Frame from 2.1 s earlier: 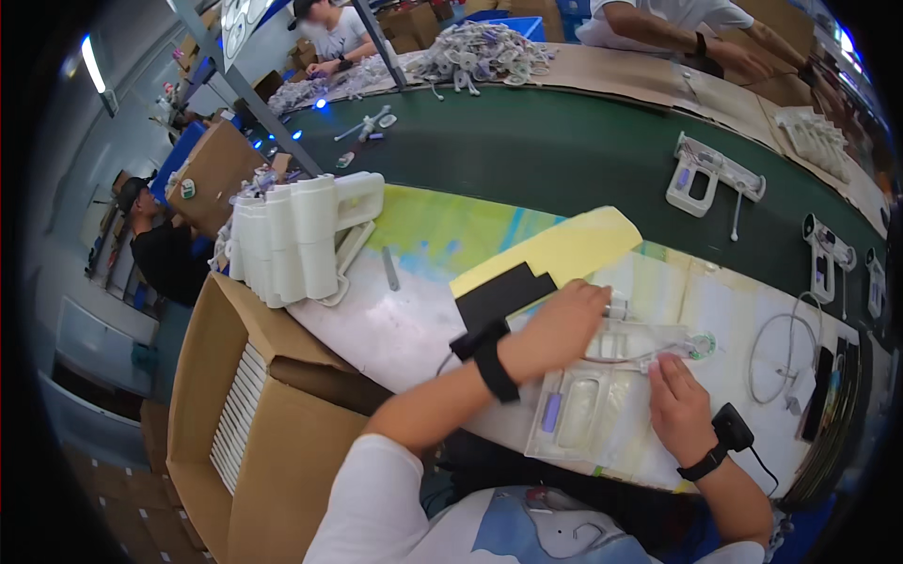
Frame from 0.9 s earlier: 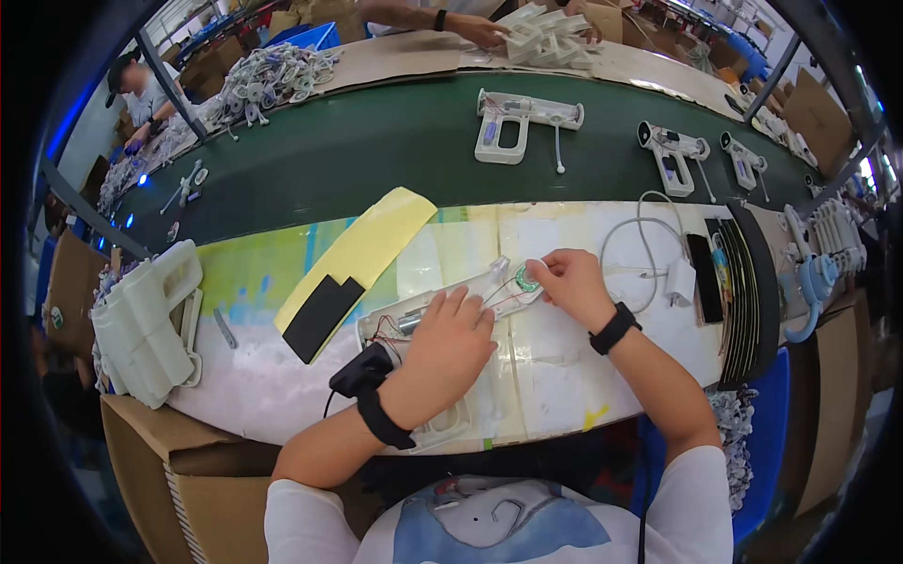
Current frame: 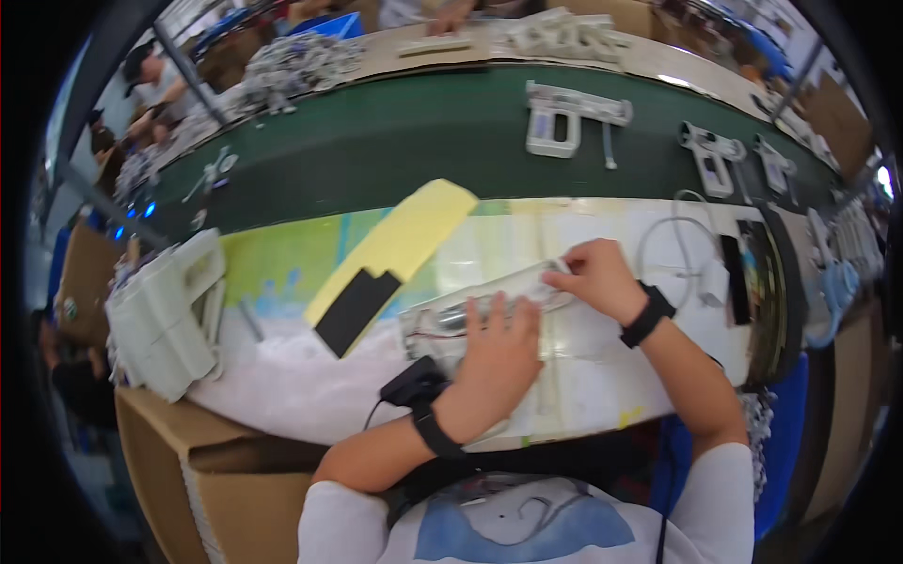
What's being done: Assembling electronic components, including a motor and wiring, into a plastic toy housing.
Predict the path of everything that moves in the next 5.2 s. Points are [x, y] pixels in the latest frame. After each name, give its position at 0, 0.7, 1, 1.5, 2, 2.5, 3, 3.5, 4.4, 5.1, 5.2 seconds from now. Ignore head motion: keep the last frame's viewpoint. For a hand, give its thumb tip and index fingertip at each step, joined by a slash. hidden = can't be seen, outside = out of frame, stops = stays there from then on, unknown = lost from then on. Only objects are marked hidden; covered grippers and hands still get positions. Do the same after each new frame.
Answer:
white plastic toy gun housing: [473, 324] [492, 331] [491, 335] [477, 347] [477, 347] [477, 347] [477, 347] [477, 347] [496, 313] [519, 137] [523, 132]
white plastic toy gun housing: hidden hidden hidden hidden hidden hidden hidden hidden [208, 270] [502, 356] [519, 354]
motor and wiring assembly with battery: [451, 316] [470, 322] [470, 322] [470, 322] [470, 322] [470, 322] [470, 322] [470, 322] [482, 284] [521, 116] [526, 113]
yellow backing sheet with black foam pads: [391, 262] [391, 262] [410, 247] [414, 235] [402, 238] [413, 238] [406, 237] stops
small black foam pad: hidden hidden hidden hidden [482, 202] [479, 311] [468, 325] [468, 325] [497, 277] [530, 112] [534, 111]
small black foam pad: hidden hidden hidden hidden hidden [383, 267] [447, 397] [481, 387] [488, 368] hidden hidden
left hand: [537, 364]/[534, 306] [525, 382]/[525, 317] [368, 307]/[364, 271] [408, 291]/[392, 253] [397, 278]/[374, 248] [400, 277]/[378, 260] [468, 412]/[454, 365] [335, 347]/[324, 272] [199, 293]/[177, 278] [440, 391]/[467, 385] [460, 378]/[482, 376]
right hand: [552, 279]/[573, 277] [555, 305]/[576, 284] [505, 399]/[524, 379] [415, 285]/[409, 268] [467, 229]/[477, 206] [489, 329]/[462, 273] [491, 412]/[473, 390] [496, 415]/[492, 390] [512, 338]/[534, 335] [523, 153]/[527, 151] [525, 148]/[528, 148]

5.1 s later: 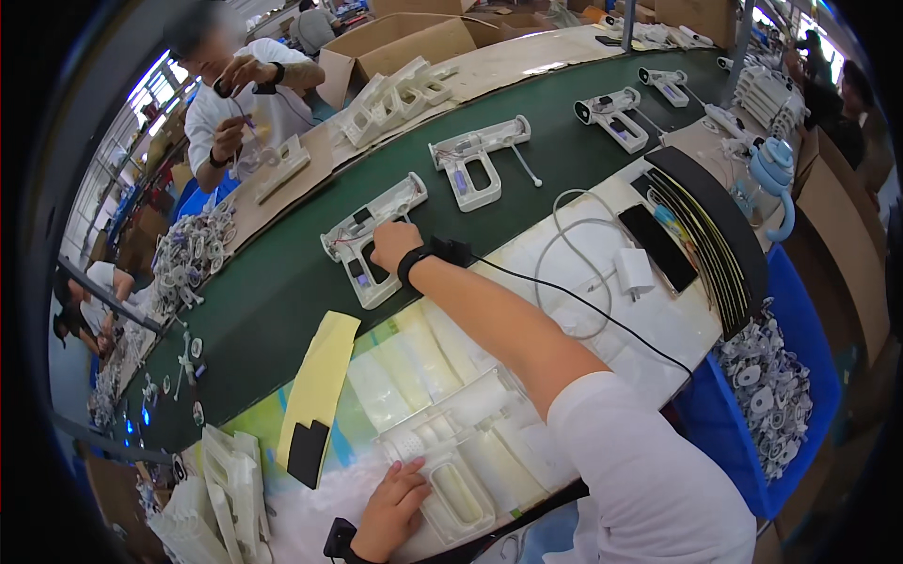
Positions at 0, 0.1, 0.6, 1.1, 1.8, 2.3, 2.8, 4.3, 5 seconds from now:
white plastic toy gun housing: [370, 240] [370, 233] [427, 223] stops
white plastic toy gun housing: [451, 448] [463, 442] [489, 412] [465, 400] [496, 410] [496, 410] [496, 410] [496, 410] [487, 397]
motor and wiring assembly with battery: [358, 221] [360, 216] [413, 202] stops
motor and wiring assembly with battery: hidden hidden hidden hidden hidden [175, 377] [175, 377] [440, 338] [457, 357]
small black foam pad: [363, 214] [365, 211] [416, 196] stops
left hand: [415, 503]/[431, 490] [421, 489]/[435, 480] [436, 461]/[454, 449] [382, 441]/[385, 428] [445, 469]/[439, 429] [208, 392]/[197, 393] [228, 394]/[211, 397] [411, 396]/[402, 355] [442, 435]/[424, 383]
right hand: [379, 254]/[383, 249] [378, 248]/[382, 245] [652, 284]/[654, 256] [801, 331]/[807, 333] [783, 318]/[790, 320] unknown

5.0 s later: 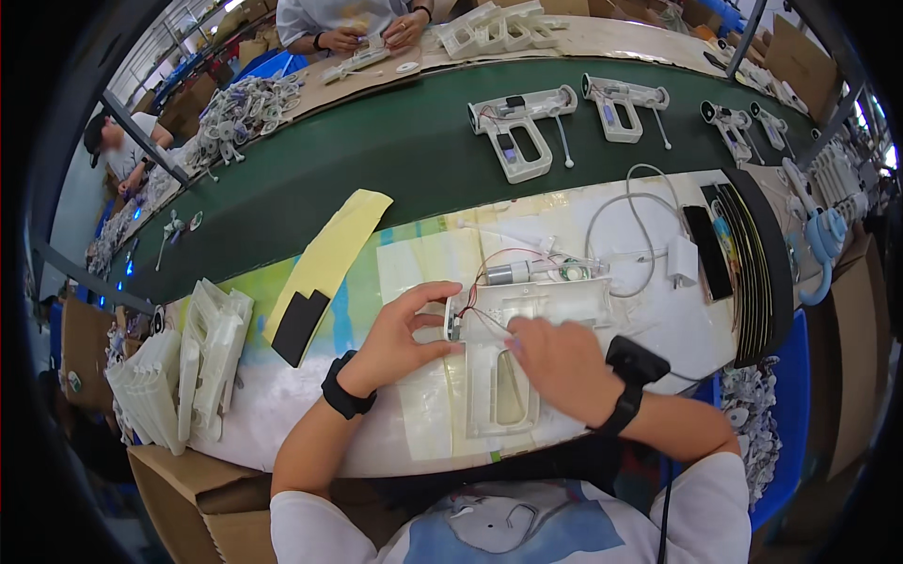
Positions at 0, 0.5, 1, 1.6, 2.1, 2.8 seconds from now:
white plastic toy gun housing: [515, 327] [516, 329] [539, 325] [549, 319] [521, 353] [506, 340]
motor and wiring assembly with battery: [508, 272] [511, 272] [505, 283] [501, 283] [489, 295] [504, 282]
left hand: [457, 350]/[461, 289] [460, 358]/[459, 297] [491, 367]/[502, 332] [500, 354]/[502, 354] [503, 386]/[504, 356] [535, 393]/[523, 320]
right hand: [511, 348]/[513, 327] [517, 369]/[505, 336] [545, 376]/[537, 331] [532, 403]/[521, 384] [558, 264]/[549, 251] [564, 272]/[576, 258]

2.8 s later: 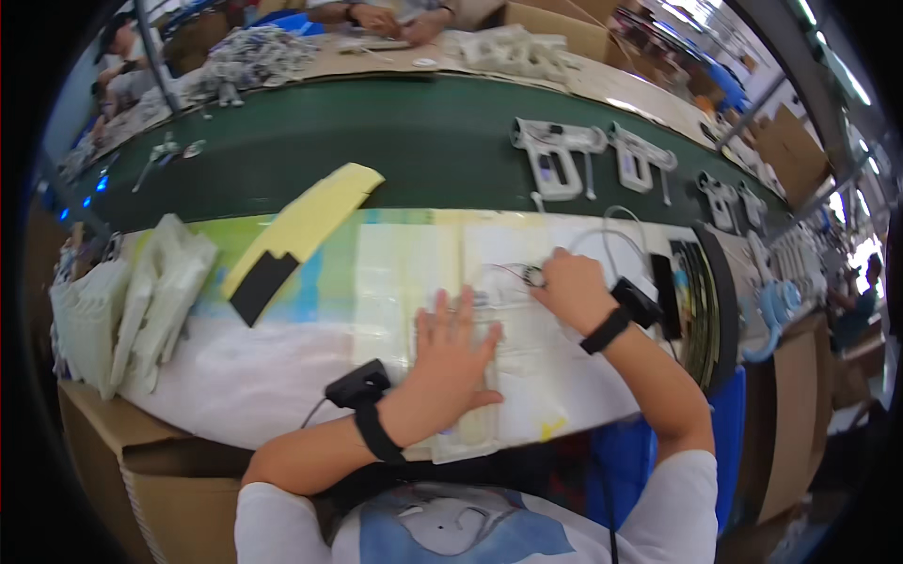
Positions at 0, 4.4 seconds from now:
left hand: [499, 400]/[502, 329] [511, 377]/[504, 361]
right hand: [543, 294]/[557, 283] [535, 337]/[526, 334]

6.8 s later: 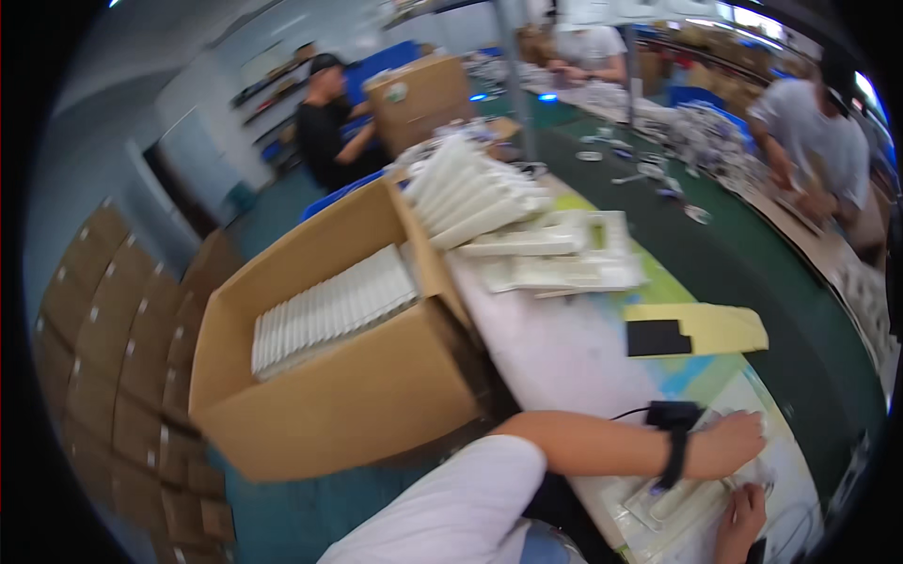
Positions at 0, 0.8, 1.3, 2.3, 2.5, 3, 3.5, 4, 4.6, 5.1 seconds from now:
white plastic toy gun housing: [698, 472] [723, 460] [727, 455] [724, 453] [723, 453] [721, 453] [720, 454] [716, 452] [724, 463] [724, 463]
yellow backing sheet with black foam pads: [694, 330] [694, 330] [694, 330] [694, 330] [694, 330] [694, 330] [694, 330] [694, 330] [700, 317] [724, 375]
left hand: [730, 463]/[736, 452] [683, 454]/[709, 436] [721, 493]/[747, 482] [710, 504]/[743, 481] [710, 503]/[741, 482] [712, 504]/[742, 485] [710, 504]/[742, 484] [706, 503]/[739, 481] [653, 345]/[662, 311] [672, 397]/[694, 367]
right hand: [731, 503]/[735, 494] [727, 503]/[735, 484] [769, 479]/[780, 468] [757, 454]/[774, 430] [757, 467]/[776, 447] [761, 472]/[762, 481] [759, 474]/[762, 480] [749, 477]/[755, 480] [672, 349]/[674, 331] [691, 401]/[701, 387]

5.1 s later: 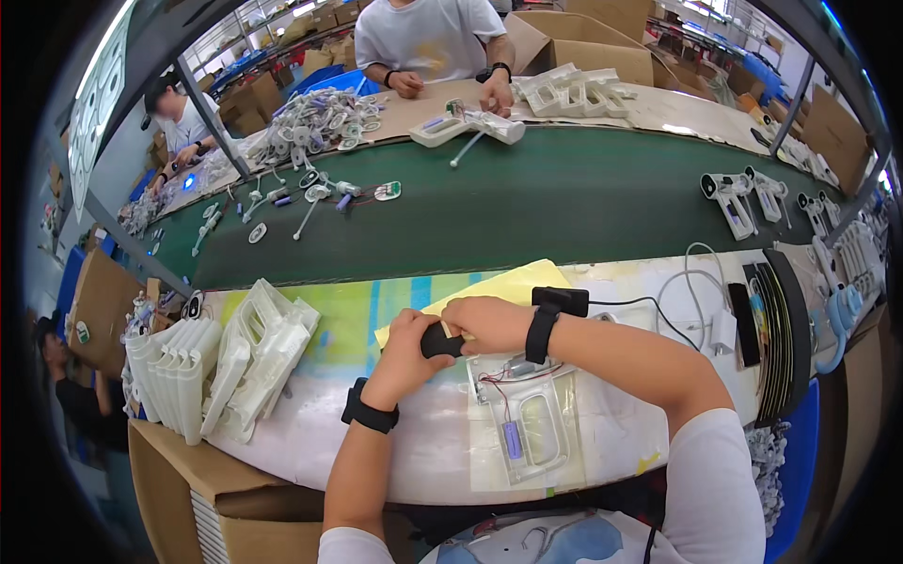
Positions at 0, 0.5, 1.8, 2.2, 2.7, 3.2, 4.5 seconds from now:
white plastic toy gun housing: [533, 402] [533, 402] [533, 402] [533, 402] [533, 402] [553, 379] [683, 197]
white plastic toy gun housing: hidden hidden hidden hidden [294, 329] [401, 387] [564, 347]
small black foam pad: hidden [589, 286] [535, 358] [535, 358] [535, 358] [532, 350] hidden
small black foam pad: hidden hidden [514, 445] [558, 430] [509, 435] [516, 433] hidden
left hand: [449, 362]/[440, 323] [453, 334]/[440, 307] [517, 460]/[496, 403] [417, 415]/[398, 371] [301, 368]/[295, 356] [340, 439]/[349, 440] [580, 388]/[591, 343]
right hand: [466, 348]/[461, 332] [577, 311]/[593, 285] [539, 466]/[525, 452] [553, 455]/[559, 439] [515, 457]/[518, 446] [553, 410]/[560, 382] [702, 192]/[710, 169]

